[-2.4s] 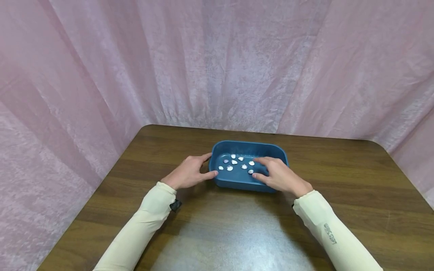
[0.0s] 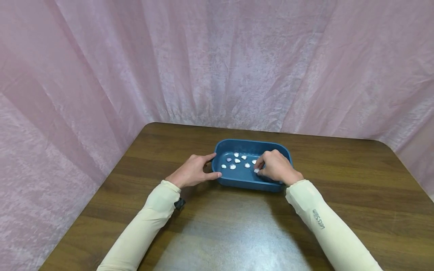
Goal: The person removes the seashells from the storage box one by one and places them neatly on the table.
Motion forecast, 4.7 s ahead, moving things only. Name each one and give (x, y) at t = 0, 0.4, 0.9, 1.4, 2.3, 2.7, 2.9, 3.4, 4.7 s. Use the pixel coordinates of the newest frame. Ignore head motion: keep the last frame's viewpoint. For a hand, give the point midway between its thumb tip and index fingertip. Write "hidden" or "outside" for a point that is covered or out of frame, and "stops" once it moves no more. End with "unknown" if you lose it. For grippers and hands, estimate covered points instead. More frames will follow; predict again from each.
small lilac-white seashell: (256, 171) (254, 171) (249, 175) (242, 182) (231, 194) (226, 198) (225, 199) stops
right hand: (254, 171) (252, 171) (246, 175) (240, 183) (229, 195) (224, 198) (222, 199) stops

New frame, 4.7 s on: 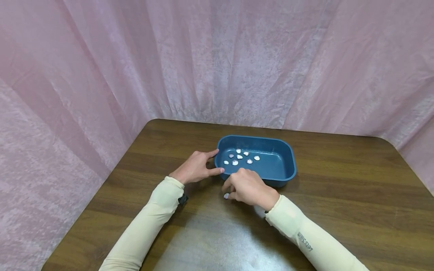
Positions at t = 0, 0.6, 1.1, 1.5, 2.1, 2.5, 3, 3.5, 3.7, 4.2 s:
right hand: (222, 194) (232, 180) (242, 165) (244, 154) (244, 153) (243, 153) (243, 154) (243, 155) stops

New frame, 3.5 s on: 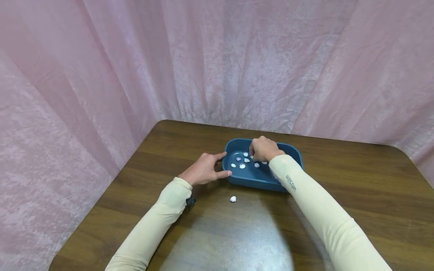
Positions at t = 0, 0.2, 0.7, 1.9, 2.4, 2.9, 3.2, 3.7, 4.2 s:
small pointed white seashell: (252, 157) (253, 158) (255, 158) (256, 163) (255, 170) (253, 178) (253, 184) (250, 193) (245, 200)
right hand: (250, 158) (251, 159) (254, 159) (253, 165) (252, 172) (250, 179) (250, 186) (248, 194) (243, 200)

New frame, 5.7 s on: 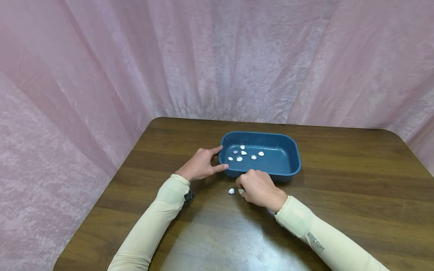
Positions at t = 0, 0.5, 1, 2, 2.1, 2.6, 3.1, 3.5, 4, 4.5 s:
right hand: (239, 191) (237, 186) (242, 172) (253, 150) (253, 151) (256, 151) (258, 154) (258, 152) (256, 150) (250, 151)

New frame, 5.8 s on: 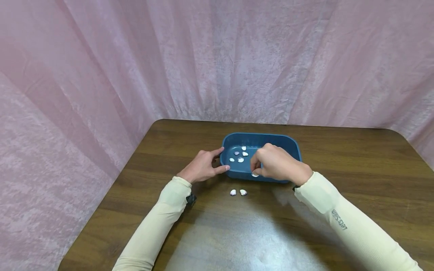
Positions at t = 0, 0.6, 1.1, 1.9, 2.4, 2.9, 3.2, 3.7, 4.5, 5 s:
small round white seashell: (255, 175) (253, 189) (253, 195) stops
right hand: (251, 174) (250, 187) (253, 192) (251, 191) (252, 187) (250, 180) (250, 168) (248, 157) (243, 152) (241, 153)

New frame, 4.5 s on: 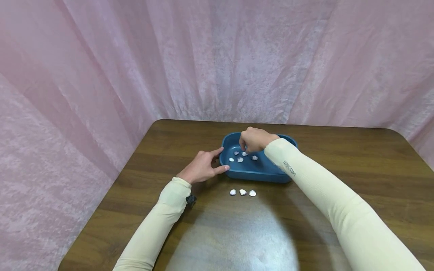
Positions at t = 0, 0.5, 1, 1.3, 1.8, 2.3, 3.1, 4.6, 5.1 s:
small white seashell: (244, 154) (244, 154) (244, 155) (244, 156) (244, 155) (243, 154) (249, 163) (263, 195) (262, 195)
right hand: (242, 152) (241, 153) (241, 154) (241, 153) (242, 150) (241, 150) (247, 162) (261, 192) (263, 193)

